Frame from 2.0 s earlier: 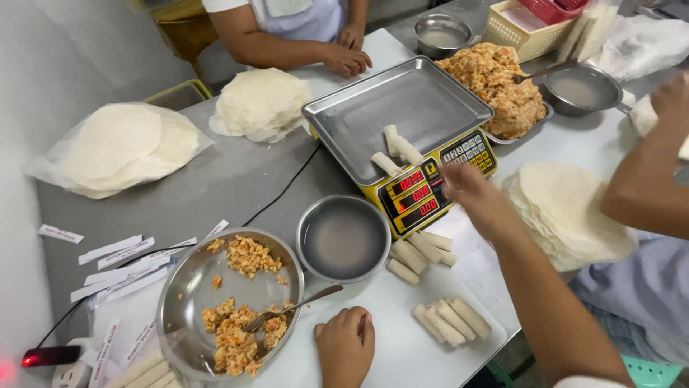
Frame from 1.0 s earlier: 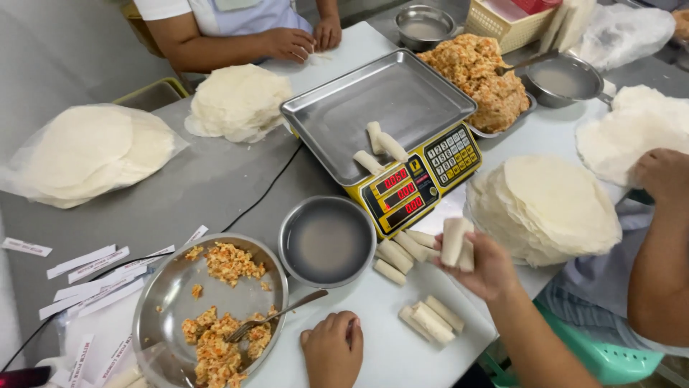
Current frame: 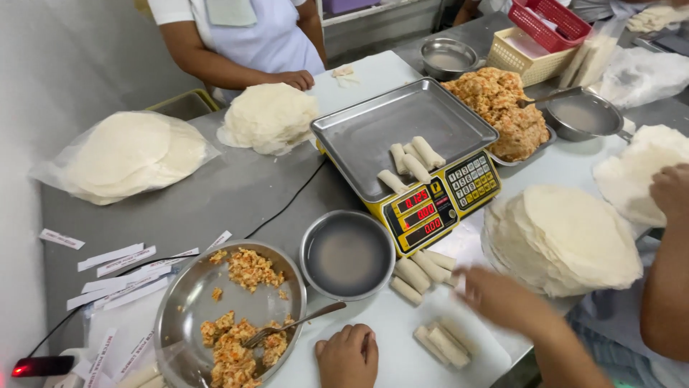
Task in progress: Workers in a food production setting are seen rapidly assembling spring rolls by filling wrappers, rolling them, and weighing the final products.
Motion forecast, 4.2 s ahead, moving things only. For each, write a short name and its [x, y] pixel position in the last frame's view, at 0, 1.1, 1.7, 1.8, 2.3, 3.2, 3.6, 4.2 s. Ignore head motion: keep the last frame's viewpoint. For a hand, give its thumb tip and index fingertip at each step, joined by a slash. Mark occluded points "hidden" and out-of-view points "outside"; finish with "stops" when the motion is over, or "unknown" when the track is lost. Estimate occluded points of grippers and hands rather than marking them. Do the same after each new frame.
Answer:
small bunch of spring rolls: [444, 343] [398, 345] [372, 347] [379, 354] [377, 360] [380, 356] [380, 353] [373, 346]
spring roll: hidden hidden hidden hidden hidden [433, 209] [416, 168] [404, 174]
left hand: [371, 338]/[370, 337] [398, 354]/[391, 342] [390, 352]/[374, 328] [385, 345]/[372, 331] [378, 342]/[368, 333] [381, 336]/[372, 331] [380, 335]/[373, 330] [369, 335]/[369, 321]
right hand: [455, 296]/[452, 278] [394, 360]/[392, 338] [391, 368]/[376, 335] [403, 358]/[382, 326] [400, 368]/[391, 320] [436, 209]/[425, 203] [424, 169]/[420, 163] [387, 366]/[370, 329]

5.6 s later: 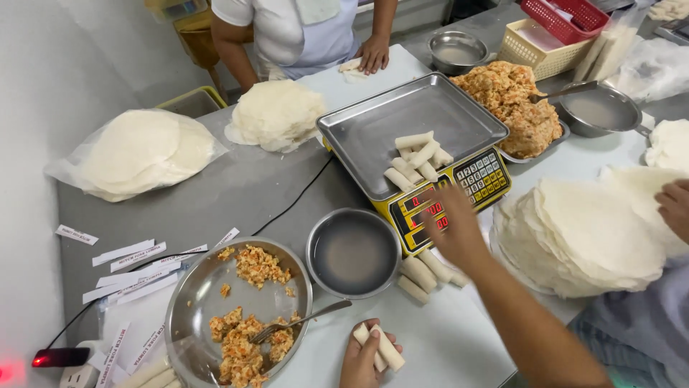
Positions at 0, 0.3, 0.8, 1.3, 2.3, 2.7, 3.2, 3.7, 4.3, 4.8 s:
small bunch of spring rolls: [379, 347] [367, 340] [406, 317] [427, 178] [377, 170] stops
left hand: [375, 329]/[377, 324] [373, 333]/[372, 317] [383, 342]/[380, 312] [386, 334]/[388, 328] [382, 334]/[387, 331] [381, 334]/[384, 330] [379, 333]/[383, 328] [407, 265]/[406, 263] [406, 173]/[388, 155] [428, 162]/[416, 149]
right hand: [423, 211]/[421, 200] [374, 370]/[367, 320] [407, 322]/[395, 303] [424, 169]/[414, 153] [418, 301]/[410, 298] [411, 331]/[401, 330] [403, 328]/[395, 330] [406, 324]/[391, 323] [408, 321]/[397, 321] [407, 320]/[396, 320]

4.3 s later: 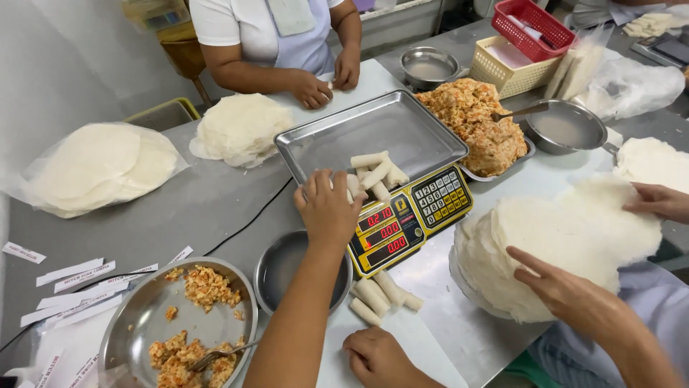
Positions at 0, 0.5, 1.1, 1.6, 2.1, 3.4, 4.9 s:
left hand: [361, 197]/[343, 178] [382, 185]/[371, 172] [394, 206]/[375, 188] [354, 199]/[352, 196] [366, 190]/[377, 160] [350, 369]/[358, 365] [356, 364]/[363, 367]
right hand: [358, 352]/[346, 352] [356, 351]/[345, 351] [354, 355]/[342, 357] [353, 354]/[343, 354] [353, 356]/[344, 359] [353, 353]/[353, 356] [398, 162]/[390, 158]

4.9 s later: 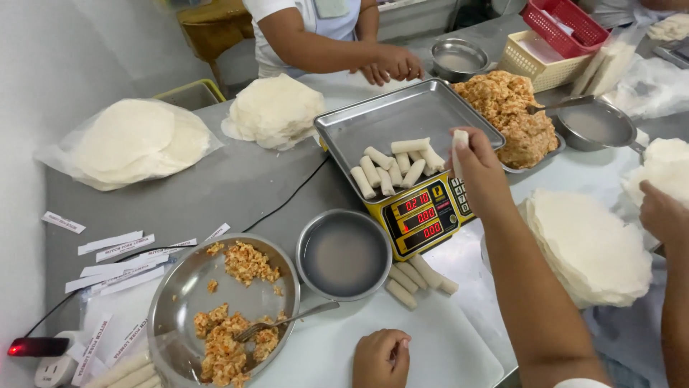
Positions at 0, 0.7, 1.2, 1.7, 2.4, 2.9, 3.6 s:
spring roll: [460, 151] [425, 309] [424, 312] [425, 321] stops
right hand: [458, 146]/[447, 141] [420, 324]/[425, 306] [422, 315]/[425, 293] [442, 319]/[436, 305] stops

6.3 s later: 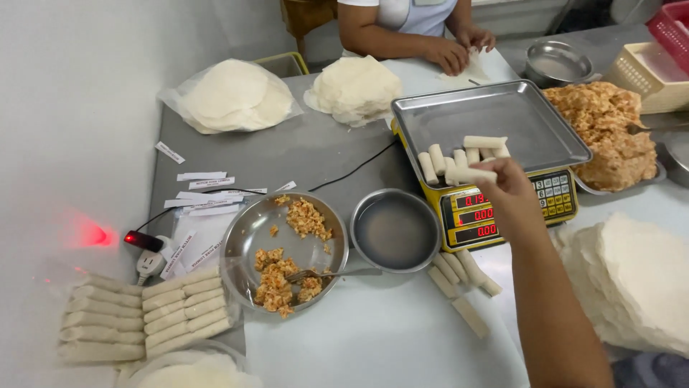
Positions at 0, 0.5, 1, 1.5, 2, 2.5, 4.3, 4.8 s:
spring roll: [470, 175] [506, 308] [490, 312] stops
thin round spring roll wrapper: hidden hidden hidden outside [350, 362] stops
metal fork: [332, 274] [332, 274] [332, 274] [332, 274] [332, 274] [332, 274] [322, 254] [310, 271]
right hand: [479, 183]/[484, 170] [510, 278]/[505, 280] outside/[405, 351] [416, 384]/[405, 378] [411, 352]/[389, 349] [397, 261]/[398, 242] [340, 256]/[337, 252] [310, 261]/[324, 265]

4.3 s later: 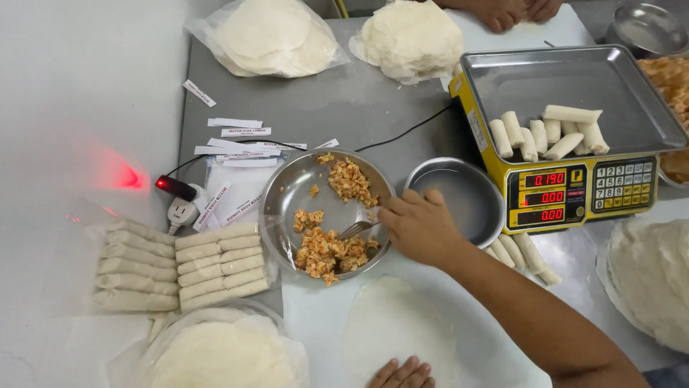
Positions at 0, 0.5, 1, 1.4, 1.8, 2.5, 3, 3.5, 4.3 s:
metal fork: [369, 221] [354, 237] [411, 323] [461, 363] [460, 370] [448, 338] [364, 242] [351, 248] [445, 367]
right hand: [388, 224]/[384, 220] [355, 227]/[368, 232] [419, 314]/[437, 313] [470, 357]/[493, 358] [465, 358]/[489, 362] [449, 330]/[465, 325] [374, 234]/[393, 243] [357, 239]/[370, 244] [451, 361]/[473, 360]

